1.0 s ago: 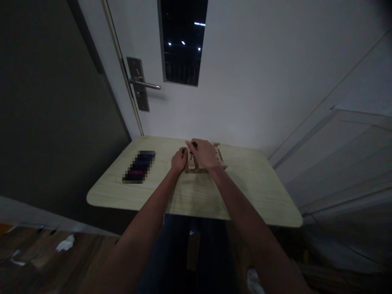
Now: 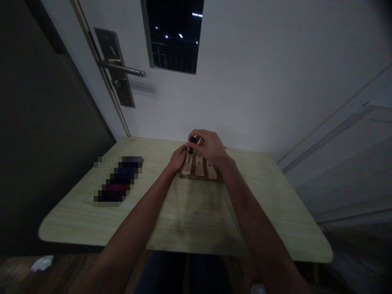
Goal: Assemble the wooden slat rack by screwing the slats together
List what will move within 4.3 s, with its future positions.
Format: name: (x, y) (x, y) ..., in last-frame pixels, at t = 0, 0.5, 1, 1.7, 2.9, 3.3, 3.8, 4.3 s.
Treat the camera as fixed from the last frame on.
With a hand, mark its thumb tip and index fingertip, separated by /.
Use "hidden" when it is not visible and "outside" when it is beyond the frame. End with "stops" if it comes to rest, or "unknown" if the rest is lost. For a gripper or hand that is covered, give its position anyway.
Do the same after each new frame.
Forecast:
wooden slat rack: (203, 164) (202, 164) (196, 161) (193, 153) stops
black-handled screwdriver: (192, 147) (193, 148) (188, 148) (189, 159) (193, 164) (191, 165) (192, 165) (193, 162)
left hand: (186, 150)/(192, 149) (189, 149)/(192, 146) (183, 142)/(181, 142) (178, 141)/(177, 138) stops
right hand: (187, 142)/(188, 142) (195, 145)/(184, 143) (184, 143)/(189, 144) (190, 163)/(187, 159) (190, 164)/(193, 163) (190, 169)/(191, 165) (189, 165)/(191, 164) (194, 165)/(195, 162)

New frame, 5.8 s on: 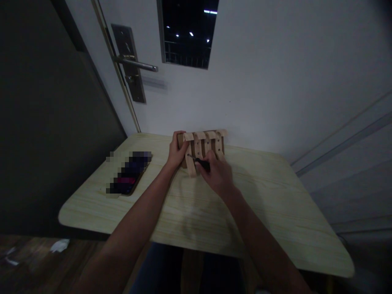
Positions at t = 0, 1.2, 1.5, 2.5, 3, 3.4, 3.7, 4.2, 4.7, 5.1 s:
right hand: (197, 162)/(203, 160) (196, 165)/(201, 160) (200, 165)/(203, 161) (197, 165)/(200, 161) (202, 163)/(202, 154) (201, 162)/(203, 164) (196, 164)/(198, 167) (200, 164)/(198, 157) (204, 161)/(204, 156) (199, 163)/(203, 163)

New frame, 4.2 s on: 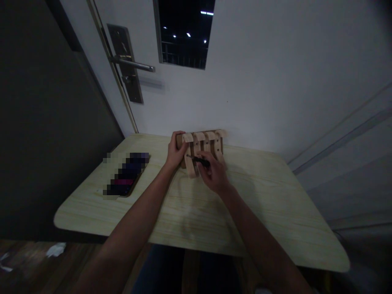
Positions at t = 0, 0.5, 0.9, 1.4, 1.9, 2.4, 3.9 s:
left hand: (188, 141)/(184, 135) (181, 137)/(183, 135) (183, 138)/(183, 134) stops
right hand: (198, 164)/(196, 157) (202, 161)/(202, 156) (197, 163)/(201, 163) (199, 162)/(197, 163) (197, 162)/(200, 161) (197, 169)/(198, 163) (205, 158)/(205, 160)

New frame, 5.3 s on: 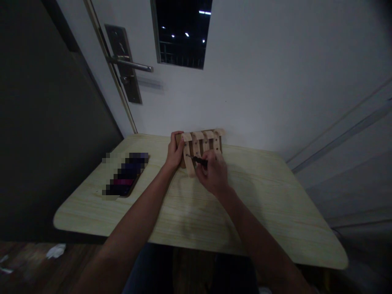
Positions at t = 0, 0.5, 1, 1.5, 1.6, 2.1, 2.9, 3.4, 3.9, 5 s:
wooden slat rack: (200, 150) (200, 150) (200, 150) (201, 151) (200, 151) (200, 150) (201, 157) stops
black-handled screwdriver: (199, 160) (200, 159) (199, 162) (197, 164) (197, 164) (200, 160) (223, 144) (216, 148) (215, 151) (206, 139)
left hand: (184, 138)/(183, 134) (184, 139)/(182, 134) (185, 139)/(183, 134) (185, 139)/(183, 135) (185, 139)/(183, 135) (185, 139)/(183, 134) (188, 143)/(186, 147) (189, 142)/(189, 144) (188, 142)/(187, 144) (198, 142)/(197, 140)
right hand: (199, 163)/(201, 159) (198, 159)/(202, 156) (196, 161)/(199, 161) (192, 166)/(191, 164) (194, 166)/(192, 162) (200, 158)/(201, 159) (228, 141)/(231, 142) (221, 147)/(224, 149) (220, 149)/(224, 150) (206, 142)/(206, 141)

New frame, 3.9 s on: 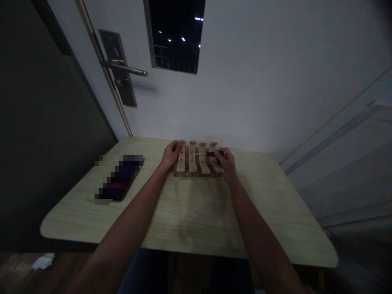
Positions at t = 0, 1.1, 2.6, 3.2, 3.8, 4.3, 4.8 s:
black-handled screwdriver: (209, 154) (201, 141) (190, 138) (184, 138) (185, 137) (197, 136) (198, 138)
left hand: (183, 145)/(183, 147) (193, 144)/(192, 143) (186, 145)/(186, 145) (185, 145)/(185, 145) (184, 144)/(184, 145) (185, 144)/(185, 145) (190, 149)/(185, 146)
right hand: (214, 151)/(218, 153) (201, 145)/(201, 143) (187, 137)/(187, 136) (182, 136)/(178, 131) (183, 131)/(181, 130) (194, 130)/(195, 128) (196, 134)/(196, 133)

